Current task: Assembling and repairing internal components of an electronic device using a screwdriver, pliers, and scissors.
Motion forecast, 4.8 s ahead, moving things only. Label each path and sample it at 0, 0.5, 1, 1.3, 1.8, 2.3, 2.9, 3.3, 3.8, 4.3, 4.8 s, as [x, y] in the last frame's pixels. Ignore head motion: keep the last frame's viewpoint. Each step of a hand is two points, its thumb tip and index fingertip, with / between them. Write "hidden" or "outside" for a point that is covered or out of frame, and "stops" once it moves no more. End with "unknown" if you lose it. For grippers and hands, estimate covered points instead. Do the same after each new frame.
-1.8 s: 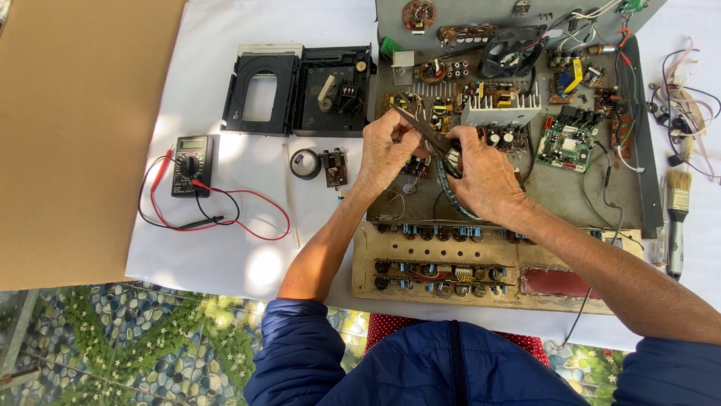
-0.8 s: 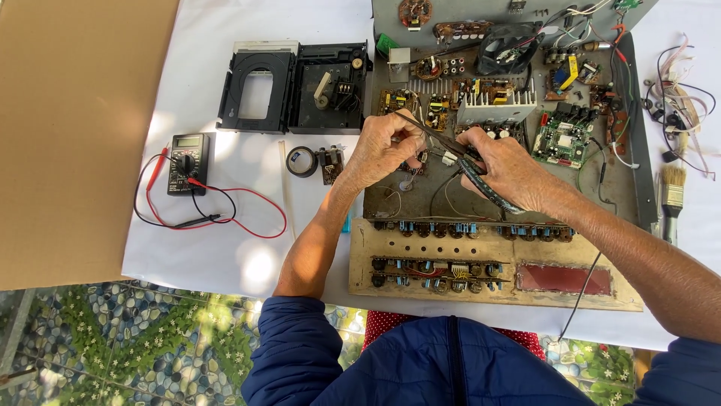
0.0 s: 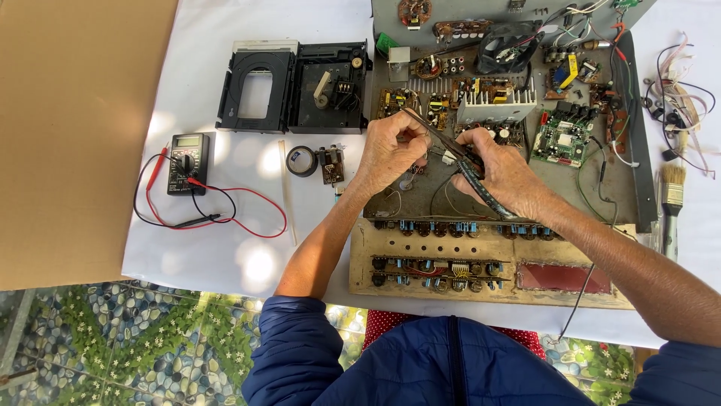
black-handled scissors: [460, 160] [468, 165] [475, 168] [480, 171] [540, 178] outside outside outside outside outside outside
thin white wire: [428, 136] [429, 137] [428, 140] [427, 141] [429, 137] [438, 144] [434, 146] [433, 149] [436, 152] stops
left hand: [424, 139]/[424, 142] [423, 148]/[423, 150] [423, 159]/[419, 164] [418, 162]/[415, 167] [418, 151]/[417, 158] [431, 152]/[421, 158] [431, 156]/[422, 160] [425, 155]/[420, 161] [425, 157]/[422, 165] stops
right hand: [457, 179]/[459, 147] [457, 180]/[453, 158] [470, 180]/[463, 164] [473, 182]/[466, 165] [512, 182]/[503, 164] outside outside outside outside outside outside

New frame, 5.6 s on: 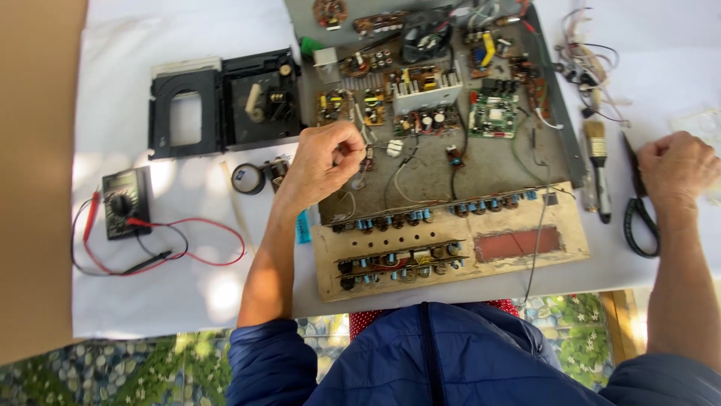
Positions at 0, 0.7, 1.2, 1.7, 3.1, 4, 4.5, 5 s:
thin white wire: [367, 141] [368, 132] [369, 135] [365, 135] [360, 133] [363, 131] [363, 134] [356, 128]
left hand: [353, 150]/[350, 161] [363, 142]/[362, 145] [365, 146]/[365, 148] [364, 139]/[363, 143] [361, 137]/[357, 140] [362, 136]/[360, 138] [354, 143]/[354, 143] [350, 139]/[344, 150]

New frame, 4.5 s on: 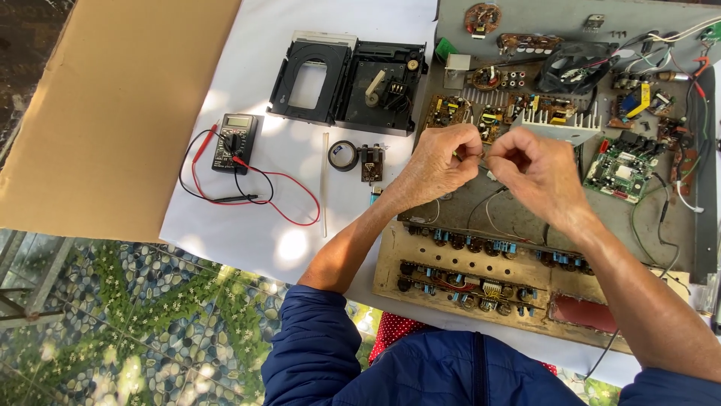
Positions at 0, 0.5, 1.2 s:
right hand: [497, 158]/[494, 160] [658, 339]/[627, 301] [600, 400]/[585, 382]

